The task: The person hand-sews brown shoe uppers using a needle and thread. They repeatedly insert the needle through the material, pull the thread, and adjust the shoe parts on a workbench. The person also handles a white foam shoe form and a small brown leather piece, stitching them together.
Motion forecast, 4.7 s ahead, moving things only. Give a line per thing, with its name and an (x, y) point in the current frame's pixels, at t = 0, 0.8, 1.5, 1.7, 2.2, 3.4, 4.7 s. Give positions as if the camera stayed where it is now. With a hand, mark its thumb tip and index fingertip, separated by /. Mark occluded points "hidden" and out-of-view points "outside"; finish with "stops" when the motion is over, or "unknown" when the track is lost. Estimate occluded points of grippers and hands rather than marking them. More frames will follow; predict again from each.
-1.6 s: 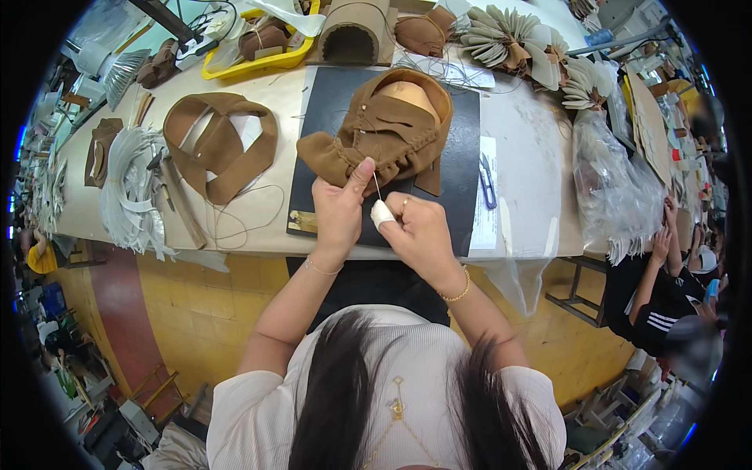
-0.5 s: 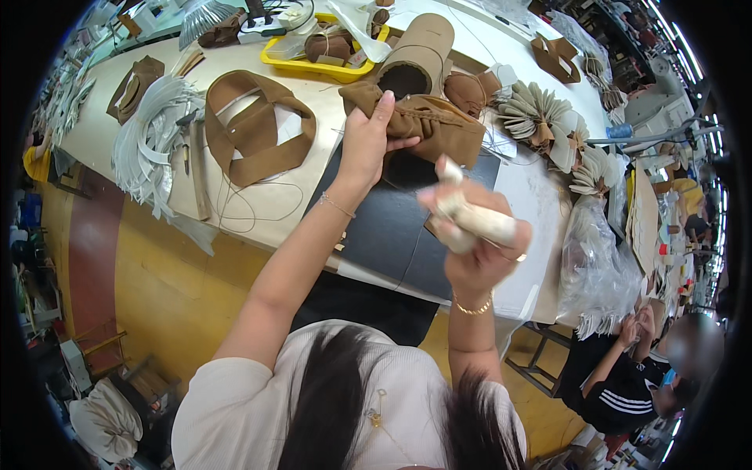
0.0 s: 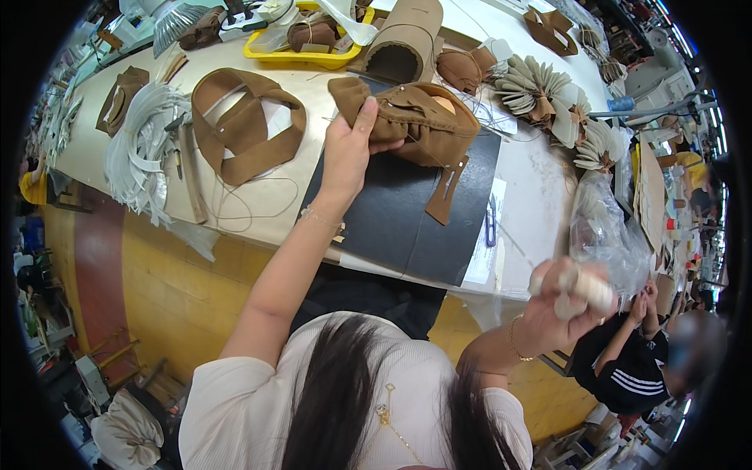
brown suede shoe upper: (409, 121) (399, 147) (402, 153) (400, 154) (407, 161) (389, 156) (400, 202)
sewing needle with thread: hidden (403, 187) (406, 192) (404, 193) (411, 206) (284, 211) (391, 168)
left hand: (370, 101)/(380, 103) (386, 183)/(386, 171) (391, 197)/(390, 188) (390, 198)/(388, 188) (401, 214)/(398, 208) (310, 200)/(300, 180) (369, 154)/(372, 154)
right hand: (582, 292)/(557, 280) (418, 213)/(415, 188) (428, 226)/(426, 210) (428, 224)/(424, 206) (429, 237)/(430, 226) (402, 181)/(408, 173) (399, 180)/(400, 165)

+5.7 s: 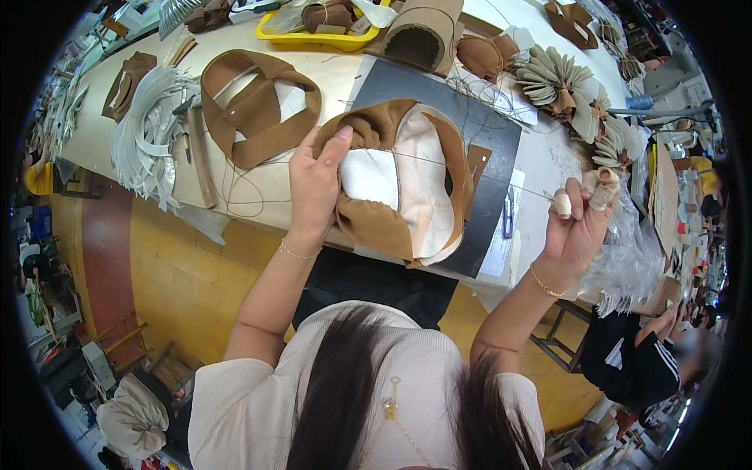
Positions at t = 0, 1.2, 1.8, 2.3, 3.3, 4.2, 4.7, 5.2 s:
brown suede shoe upper: (394, 182) (401, 223) (400, 248) (412, 258) (415, 258) (408, 286) (415, 277) (449, 240)
sewing needle with thread: (541, 195) (417, 189) (429, 210) (447, 235) (450, 232) (452, 263) (460, 247) hidden
left hand: (349, 131)/(355, 124) (396, 160)/(405, 159) (413, 183)/(425, 180) (438, 200)/(451, 204) (432, 205)/(424, 214) (437, 241)/(442, 249) (433, 226)/(454, 228) (451, 182)/(468, 188)
right hand: (609, 189)/(602, 177) (449, 216)/(442, 194) (440, 218)/(442, 199) (454, 249)/(468, 223) (459, 250)/(471, 226) (449, 270)/(458, 247) (465, 250)/(474, 231) (472, 224)/(472, 202)

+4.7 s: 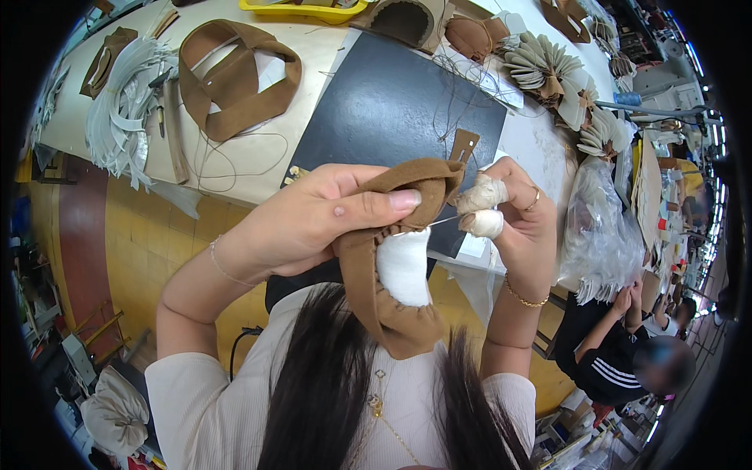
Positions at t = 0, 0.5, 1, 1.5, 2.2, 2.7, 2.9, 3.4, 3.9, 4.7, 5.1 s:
brown suede shoe upper: (397, 250) (434, 213) (454, 176) (451, 134) (396, 127) (409, 106) (414, 92) outside (399, 98) (396, 125) (403, 130)
sewing needle with thread: (445, 220) hidden hidden hidden hidden hidden hidden hidden (396, 243) (380, 185) (383, 189)
left hand: (419, 193)/(439, 199) (438, 150)/(455, 159) (475, 82)/(481, 99) (455, 33)/(459, 33) (400, 48)/(402, 43) (430, 38)/(417, 32) (417, 20)/(402, 13) outside (375, 118)/(389, 112) (358, 163)/(367, 155) (366, 170)/(374, 161)
right hand: (451, 223)/(461, 204) (460, 196)/(461, 170) (465, 123)/(448, 123) (391, 85)/(358, 72) (379, 45)/(371, 30) (349, 17)/outside (372, 55)/(389, 14) (500, 54)/(506, 26) (413, 254)/(403, 247) (398, 215)/(389, 187) (394, 223)/(395, 193)

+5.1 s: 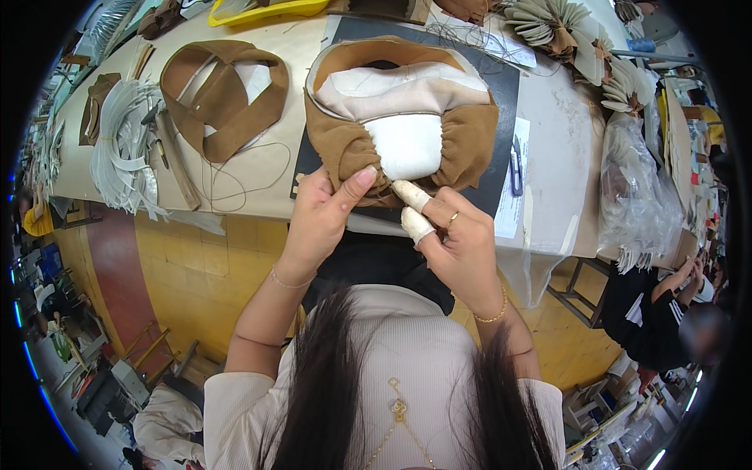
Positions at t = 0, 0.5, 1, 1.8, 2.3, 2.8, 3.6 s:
brown suede shoe upper: (402, 117) (405, 125) (416, 122) (395, 128) (392, 139) (386, 141) (381, 149)
sewing needle with thread: (392, 187) (400, 191) (399, 199) (422, 105) (431, 63) (436, 35) hidden
left hand: (367, 171)/(378, 157) (377, 177)/(385, 160) (380, 176)/(394, 161) (370, 175)/(376, 157) (357, 165)/(372, 157) (336, 170)/(351, 162) (336, 191)/(343, 192)
right hand: (409, 222)/(406, 189) (415, 222)/(409, 193) (405, 200)/(408, 194) (425, 102)/(419, 100) (443, 53)/(450, 53) (444, 1)/outside (523, 168)/(534, 162)

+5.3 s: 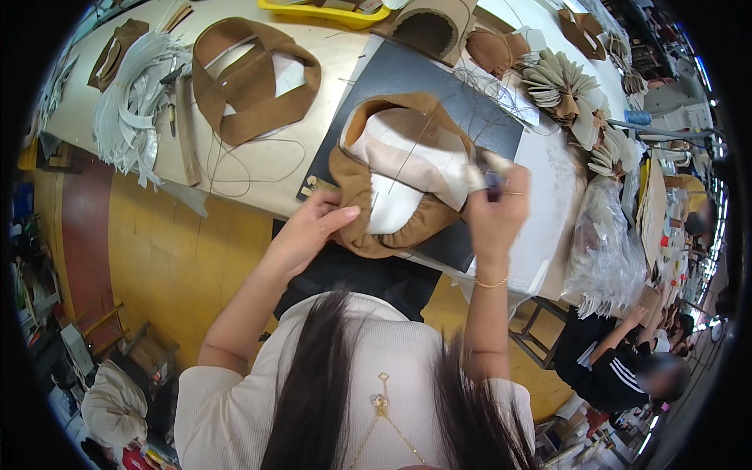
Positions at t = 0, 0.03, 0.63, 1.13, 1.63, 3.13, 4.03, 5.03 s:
brown suede shoe upper: (399, 174) (400, 170) (417, 180) (417, 180) (417, 180) (417, 180) (416, 173) (487, 151)
sewing needle with thread: hidden hidden (467, 96) (507, 60) (509, 107) (415, 67) (417, 139) (371, 131)
blue thread snips: (492, 180) (505, 172) (527, 215) (549, 182) (511, 179) hidden hidden (538, 192)
left hand: (351, 199)/(354, 191) (345, 195)/(340, 184) (459, 103)/(445, 95) (517, 80)/(505, 84) (531, 141)/(516, 131) (421, 65)/(414, 74) (411, 148)/(402, 145) (344, 214)/(348, 207)
right hand: (463, 184)/(472, 171) (487, 182)/(498, 170) (523, 220)/(533, 213) (533, 173)/(552, 156) (498, 184)/(526, 156) (547, 173)/(566, 166) (426, 113)/(428, 89) (539, 100)/(535, 24)

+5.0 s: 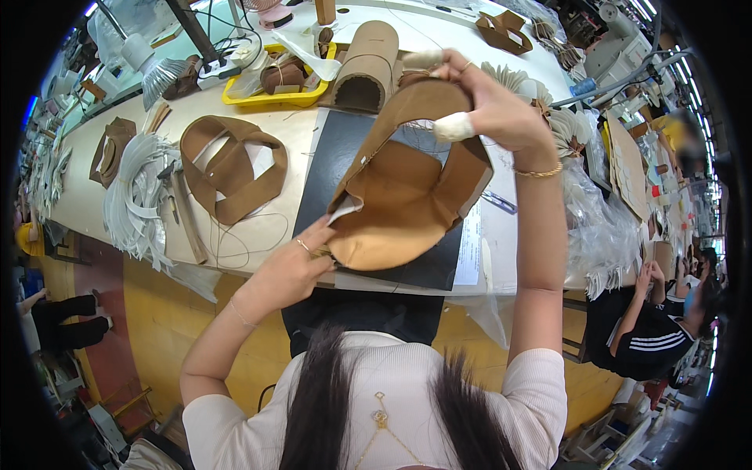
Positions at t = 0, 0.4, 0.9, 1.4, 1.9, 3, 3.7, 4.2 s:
brown suede shoe upper: (405, 182) (365, 109) (367, 218) (369, 222) (367, 206) (400, 187) (416, 19) (378, 26)
sewing needle with thread: (328, 195) (308, 197) (334, 144) (393, 137) (352, 117) (316, 143) (361, 218) (354, 217)
left hand: (325, 267)/(327, 260) (311, 203)/(323, 214) (323, 131)/(329, 144) (389, 139)/(375, 149) (356, 109)/(355, 121) (320, 158)/(324, 162) (360, 219)/(365, 215) (357, 226)/(360, 225)
right hand: (429, 124)/(414, 63) (410, 202)/(411, 162) (374, 318)/(365, 314) (374, 316)/(356, 311) (380, 315)/(380, 317) (445, 248)/(448, 226) (436, 30)/(438, 19) (356, 214)/(350, 208)

